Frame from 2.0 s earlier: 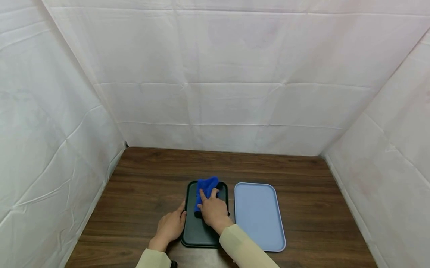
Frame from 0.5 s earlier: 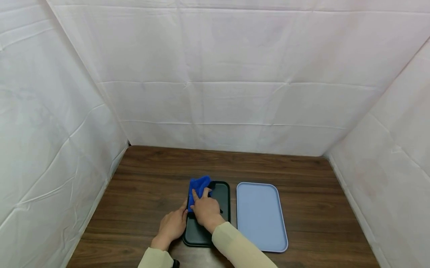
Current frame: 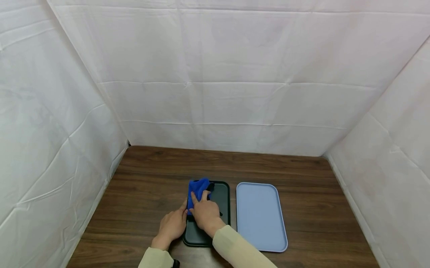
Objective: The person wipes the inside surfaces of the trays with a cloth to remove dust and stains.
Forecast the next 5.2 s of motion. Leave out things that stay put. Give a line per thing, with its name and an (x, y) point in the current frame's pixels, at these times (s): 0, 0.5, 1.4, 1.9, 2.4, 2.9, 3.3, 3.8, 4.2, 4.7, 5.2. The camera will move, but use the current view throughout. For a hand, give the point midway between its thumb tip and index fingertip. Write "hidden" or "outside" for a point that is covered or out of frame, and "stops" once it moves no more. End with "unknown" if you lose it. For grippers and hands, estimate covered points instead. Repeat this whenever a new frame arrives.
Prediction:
blue cleaning cloth: (198, 195) (198, 200) (197, 208) (197, 212) (197, 215) (198, 216) (202, 217) (210, 217) (214, 217) (218, 217) (218, 216)
right hand: (193, 198) (193, 202) (192, 211) (192, 214) (192, 218) (194, 220) (199, 221) (206, 221) (212, 222) (215, 222) (216, 220)

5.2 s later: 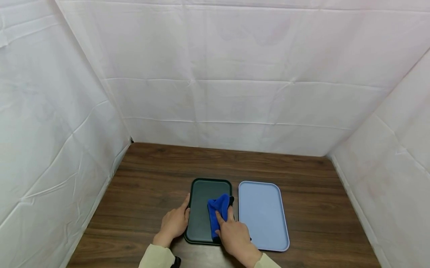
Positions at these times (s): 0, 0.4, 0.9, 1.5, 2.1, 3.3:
blue cleaning cloth: (220, 214) (220, 210) (220, 204) (221, 198) (220, 194) (217, 191)
right hand: (217, 218) (218, 213) (218, 206) (218, 199) (218, 195) (212, 191)

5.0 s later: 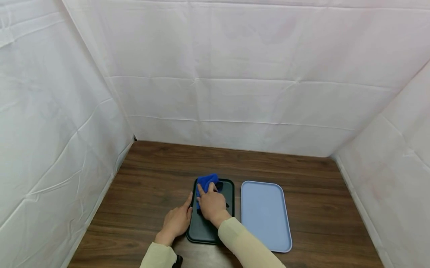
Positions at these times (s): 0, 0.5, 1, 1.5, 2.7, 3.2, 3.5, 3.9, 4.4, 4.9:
blue cleaning cloth: (208, 191) (205, 193) (203, 194) (203, 200) (202, 210) (203, 213) (203, 214) (207, 215) (212, 215) (217, 216)
right hand: (201, 188) (200, 191) (198, 193) (197, 198) (194, 211) (195, 215) (197, 216) (200, 217) (207, 218) (212, 219)

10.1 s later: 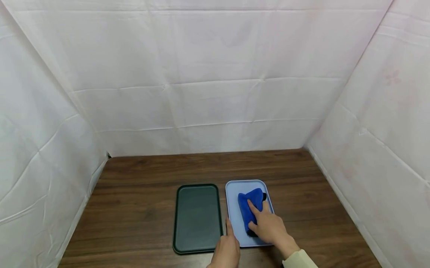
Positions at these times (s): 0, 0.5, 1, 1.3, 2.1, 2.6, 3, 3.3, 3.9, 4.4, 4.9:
blue cleaning cloth: (252, 211) (253, 210) (254, 208) (254, 207) (253, 200) (252, 198) (252, 197) (250, 197) (243, 197) (239, 197) (237, 201)
right hand: (250, 209) (251, 207) (251, 206) (252, 205) (252, 198) (250, 195) (249, 196) (247, 196) (240, 194) (236, 196) (235, 199)

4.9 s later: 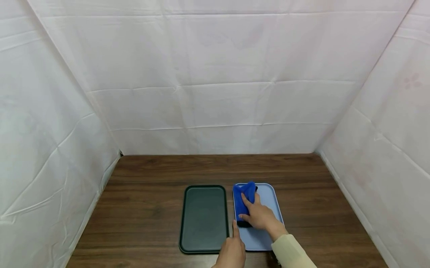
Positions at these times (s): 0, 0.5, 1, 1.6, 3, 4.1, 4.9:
blue cleaning cloth: (245, 203) (244, 207) (245, 212) (246, 217) (261, 222) (271, 220) (270, 219)
right hand: (242, 202) (242, 207) (242, 213) (243, 219) (259, 222) (270, 220) (270, 218)

